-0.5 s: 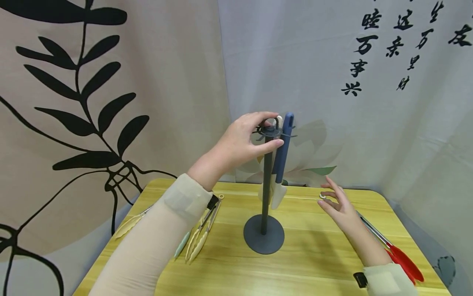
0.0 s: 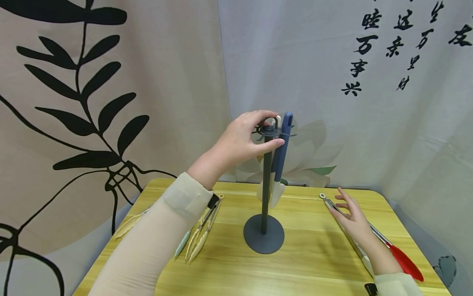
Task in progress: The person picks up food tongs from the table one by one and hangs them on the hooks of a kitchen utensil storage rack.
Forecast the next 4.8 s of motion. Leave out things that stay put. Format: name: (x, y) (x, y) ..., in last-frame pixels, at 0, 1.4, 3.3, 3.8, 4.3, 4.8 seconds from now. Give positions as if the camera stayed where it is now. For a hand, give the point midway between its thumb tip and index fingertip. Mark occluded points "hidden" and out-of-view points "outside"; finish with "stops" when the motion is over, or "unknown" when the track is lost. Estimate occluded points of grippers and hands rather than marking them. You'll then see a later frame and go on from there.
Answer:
white-tipped steel tongs: (353, 241) (353, 241) (351, 234) (351, 233) (351, 232) (350, 229)
right hand: (329, 198) (339, 214) (339, 226) unknown

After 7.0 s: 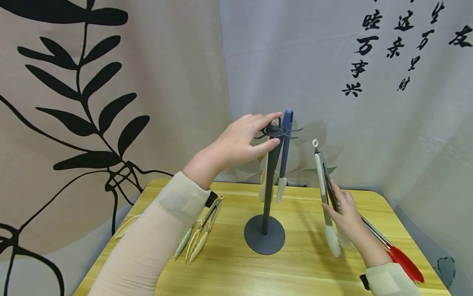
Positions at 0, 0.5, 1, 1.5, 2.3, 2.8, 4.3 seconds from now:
white-tipped steel tongs: (327, 199) (324, 194) (323, 189) (319, 185) (313, 181) (308, 181) (302, 181)
right hand: (323, 191) (319, 188) (319, 186) (316, 184) (310, 182) (307, 183) (300, 183)

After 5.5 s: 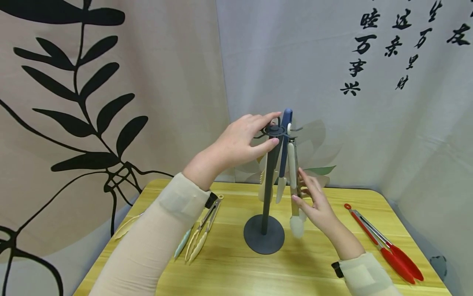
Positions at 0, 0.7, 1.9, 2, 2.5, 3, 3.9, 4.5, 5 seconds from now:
white-tipped steel tongs: (294, 183) (289, 186) (284, 183) (284, 183) (279, 180) stops
right hand: (292, 183) (287, 186) (285, 189) (285, 189) (290, 192) (301, 196) (328, 201) (344, 201) (353, 203)

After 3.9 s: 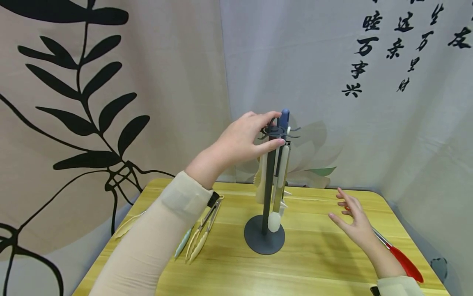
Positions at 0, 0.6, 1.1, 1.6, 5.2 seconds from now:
right hand: (329, 202) (345, 202) (353, 204) (358, 206) unknown

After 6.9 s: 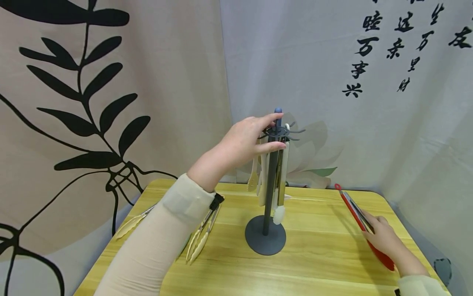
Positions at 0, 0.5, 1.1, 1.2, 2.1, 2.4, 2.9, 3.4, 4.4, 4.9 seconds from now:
red-tipped steel tongs: (365, 228) (355, 218) (347, 209) (345, 206) (336, 195) (332, 190) (325, 183) (323, 179) (315, 174) (310, 173)
right hand: (357, 220) (348, 212) (340, 205) (339, 203) (331, 194) (328, 191) (322, 185) (321, 184) (311, 180) (307, 179)

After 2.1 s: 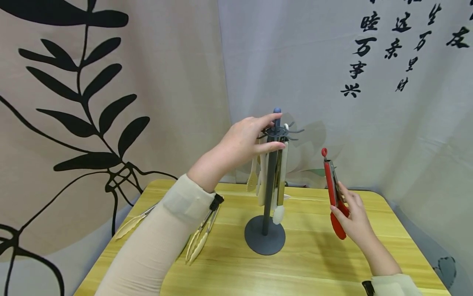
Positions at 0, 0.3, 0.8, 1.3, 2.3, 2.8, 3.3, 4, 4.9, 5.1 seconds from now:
red-tipped steel tongs: (335, 195) (331, 190) (324, 183) (322, 179) (313, 174) (308, 173) (304, 172) (299, 173) (291, 176) (290, 176)
right hand: (330, 194) (326, 191) (321, 185) (319, 183) (309, 180) (306, 178) (302, 178) (296, 180) (288, 183) (288, 184)

